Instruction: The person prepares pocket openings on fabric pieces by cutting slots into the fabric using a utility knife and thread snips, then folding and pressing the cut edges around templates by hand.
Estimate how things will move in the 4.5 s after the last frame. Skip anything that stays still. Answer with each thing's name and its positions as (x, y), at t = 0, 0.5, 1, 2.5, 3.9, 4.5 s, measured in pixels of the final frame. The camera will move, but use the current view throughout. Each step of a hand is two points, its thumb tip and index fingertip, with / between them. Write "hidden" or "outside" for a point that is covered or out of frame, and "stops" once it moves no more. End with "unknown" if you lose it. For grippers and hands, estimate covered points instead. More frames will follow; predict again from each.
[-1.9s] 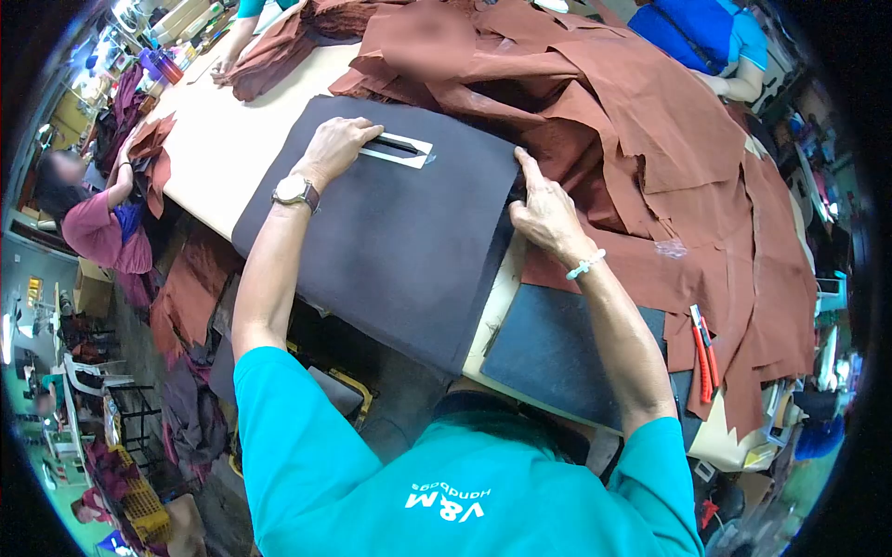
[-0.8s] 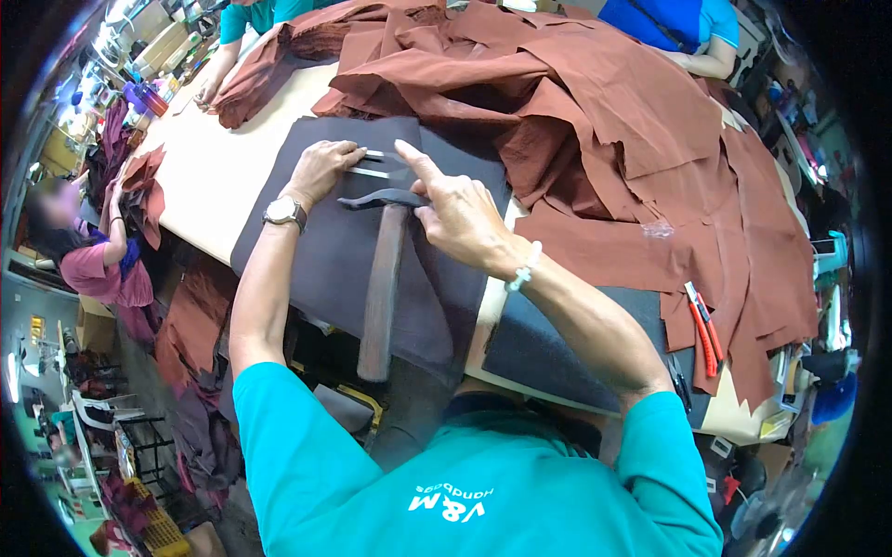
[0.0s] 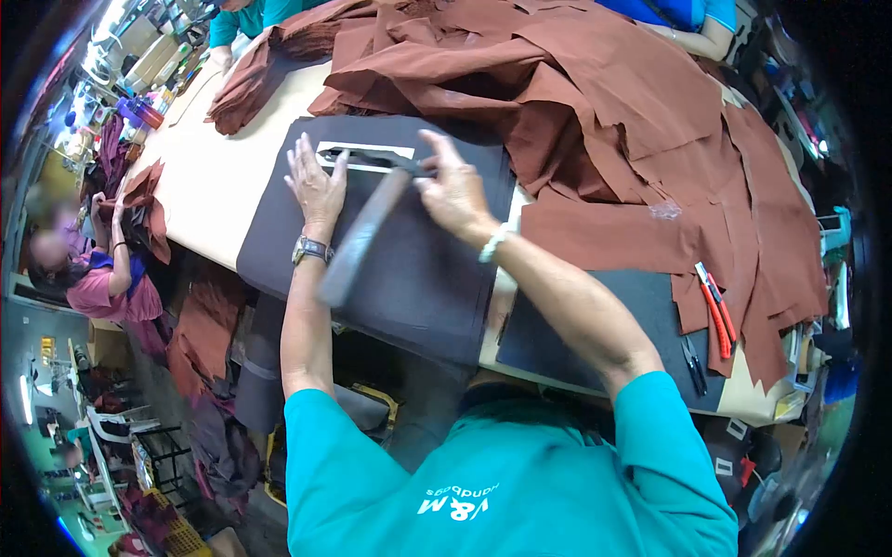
hammer with wooden handle: (371, 220) (432, 207) (434, 213) (452, 205) stops
dark gray fabric piece with slot template: hidden hidden hidden (703, 484) (663, 311) (567, 344)
left hand: (344, 155)/(303, 134) (333, 153)/(321, 131) (335, 144)/(336, 144) (712, 330)/(731, 290) (584, 318)/(608, 282) (611, 350)/(613, 321)
right hand: (425, 181)/(425, 132) (479, 171)/(484, 127) (480, 171)/(482, 125) (711, 515)/(702, 515) (722, 433)/(685, 332) (654, 347)/(653, 297)

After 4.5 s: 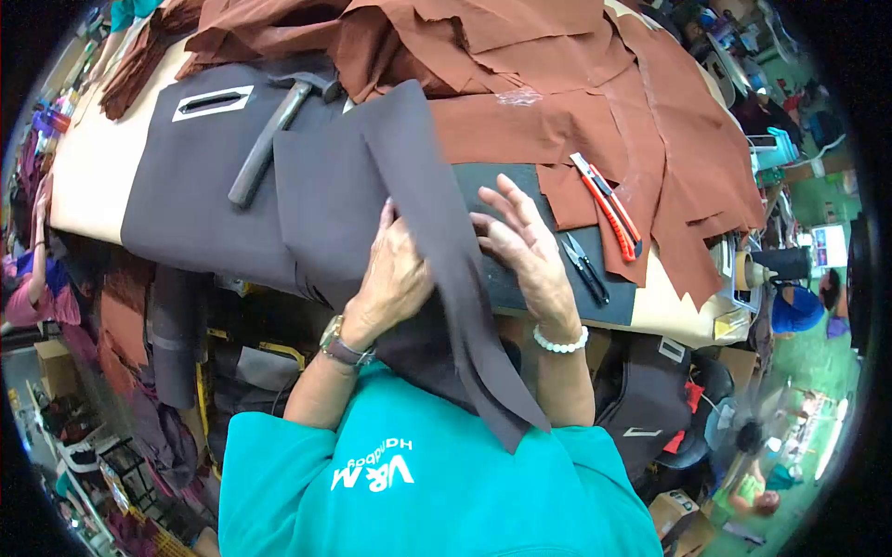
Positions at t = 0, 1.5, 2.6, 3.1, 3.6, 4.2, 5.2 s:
dark gray fabric piece with slot template: (390, 244) (216, 300) (387, 247) (421, 242) (426, 240) (437, 240) (438, 238)
black thread snips: (585, 267) (585, 267) (586, 266) (608, 225) (545, 275) (590, 299) (597, 279)
left hand: (446, 246)/(449, 214) (184, 203)/(190, 191) (467, 237)/(444, 171) (518, 291)/(530, 233) (555, 307)/(531, 231) (560, 307)/(535, 224) (560, 303)/(537, 222)
right hand: (493, 232)/(500, 182) (386, 231)/(352, 224) (591, 282)/(603, 268) (614, 240)/(612, 240) (565, 276)/(564, 283) (598, 310)/(602, 309) (593, 287)/(608, 284)

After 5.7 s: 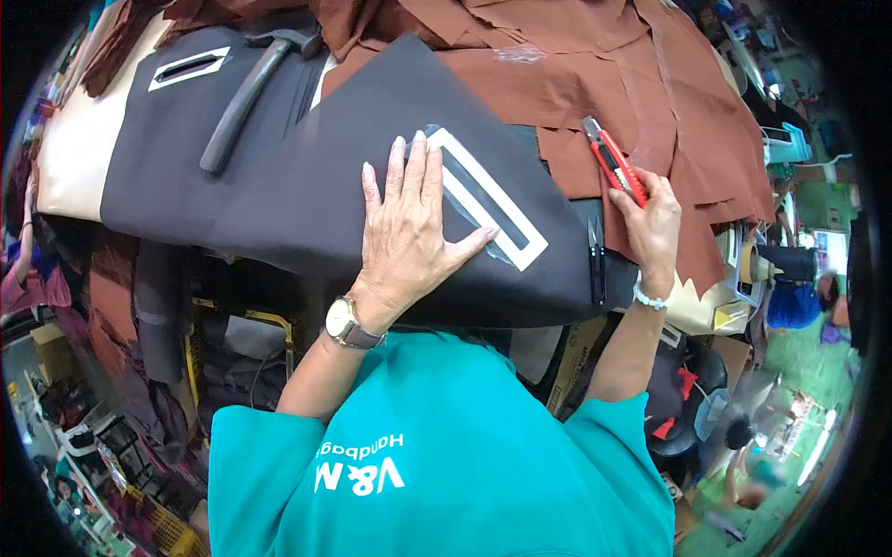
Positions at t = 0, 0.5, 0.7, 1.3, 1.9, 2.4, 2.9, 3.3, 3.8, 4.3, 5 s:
dark gray fabric piece with slot template: (411, 202) (396, 194) (396, 197) (396, 194) (396, 200) (398, 201) (410, 201) (421, 196) (426, 211) (425, 228) (424, 227)
red utility knife: (616, 163) (478, 193) (475, 193) (465, 174) (469, 179) (510, 218) (562, 266) (617, 210) (568, 176) stops
black thread snips: (596, 262) (596, 262) (596, 262) (596, 262) (596, 262) (596, 262) (596, 262) (596, 262) (596, 276) (582, 227) (475, 237)
left hand: (487, 232)/(433, 146) (482, 233)/(424, 153) (482, 232)/(423, 145) (485, 233)/(412, 138) (487, 233)/(408, 137) (486, 231)/(411, 137) (486, 233)/(417, 140) (327, 181)/(265, 152) (318, 133)/(313, 149) (365, 148)/(372, 158) (417, 183)/(417, 161)
right hand: (620, 187)/(635, 171) (507, 233)/(498, 179) (507, 229)/(495, 176) (510, 212)/(491, 163) (508, 208)/(489, 161) (549, 252)/(524, 201) (590, 306)/(571, 255) (632, 216)/(621, 227) (599, 234)/(626, 224) (589, 240)/(582, 217) (493, 223)/(476, 232)

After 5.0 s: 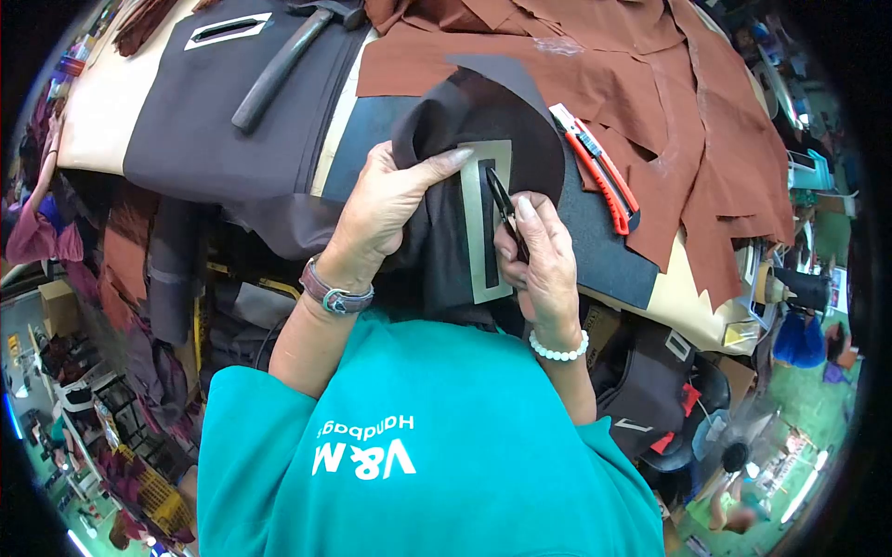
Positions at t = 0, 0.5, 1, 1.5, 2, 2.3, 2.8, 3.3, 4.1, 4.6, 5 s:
dark gray fabric piece with slot template: (453, 202) (450, 210) (453, 215) (485, 215) (491, 216) (492, 214) (496, 215) (496, 209) (488, 223) (388, 191) (244, 139)
black thread snips: (506, 209) (504, 213) (502, 210) (510, 227) (519, 224) (524, 221) (528, 219) (577, 244) (555, 253) (543, 258) (612, 223)
left hand: (452, 152)/(454, 133) (465, 162)/(469, 150) (466, 165)/(471, 156) (481, 182)/(486, 167) (488, 190)/(496, 175) (492, 186)/(499, 172) (502, 183)/(508, 166) (517, 154)/(526, 148) (493, 157)/(511, 141) (300, 102)/(228, 28) (165, 87)/(187, 55)
right hand: (524, 199)/(505, 208) (519, 198)/(510, 210) (515, 209)/(514, 216) (531, 228)/(516, 237) (532, 228)/(528, 233) (533, 225)/(532, 229) (539, 225)/(535, 225) (567, 236)/(561, 174) (560, 133)/(555, 122) (517, 255)/(517, 231) (572, 214)/(594, 167)

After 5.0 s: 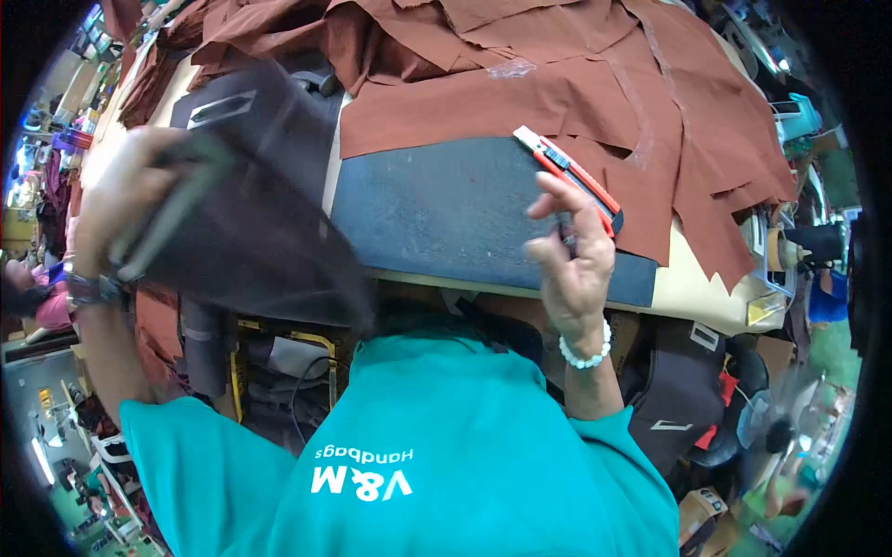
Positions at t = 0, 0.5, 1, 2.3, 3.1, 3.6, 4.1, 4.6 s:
dark gray fabric piece with slot template: (244, 216) (281, 237) (434, 212) (410, 217) (407, 217) (408, 216) (415, 230) (419, 221)
black thread snips: (566, 231) (564, 218) (502, 238) (480, 234) (478, 239) (496, 259) (485, 261) (495, 252)
left hand: (174, 176)/(187, 147) (295, 155)/(299, 168) (463, 177)/(473, 173) (446, 205)/(456, 194) (448, 209)/(462, 197) (451, 194)/(458, 184) (465, 220)/(470, 214) (473, 229)/(472, 214)
right hand: (523, 231)/(541, 182) (574, 211)/(551, 195) (517, 225)/(500, 222) (497, 219)/(499, 222) (493, 224)/(498, 225) (513, 234)/(509, 236) (505, 246)/(494, 249) (511, 242)/(510, 248)

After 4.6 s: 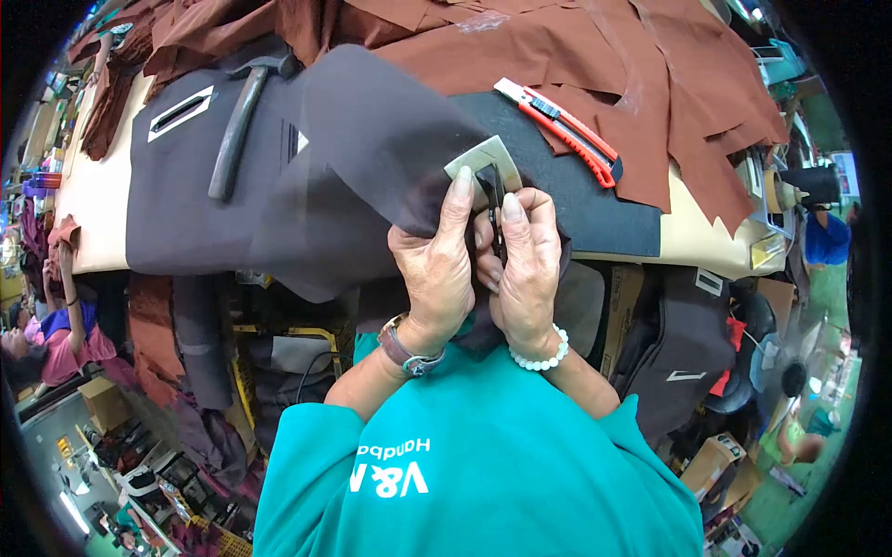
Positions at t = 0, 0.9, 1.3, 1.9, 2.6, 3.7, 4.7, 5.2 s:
dark gray fabric piece with slot template: (404, 188) (409, 184) (399, 192) (414, 224) (353, 182) (416, 253) (387, 246) (386, 250)
black thread snips: (496, 212) (554, 185) hidden hidden (543, 194) stops
left hand: (467, 189)/(465, 172) (442, 156)/(447, 139) (451, 169)/(460, 154) (423, 170)/(429, 161) (372, 99)/(374, 89) (423, 204)/(429, 188) (372, 198)/(366, 165) (363, 196)/(330, 148)
right hand: (511, 199)/(510, 206) (528, 184)/(534, 155) (479, 166)/(479, 156) (453, 128)/(446, 117) (436, 168)/(437, 101) (518, 232)/(511, 211) (408, 180)/(415, 120) (385, 187)/(377, 117)

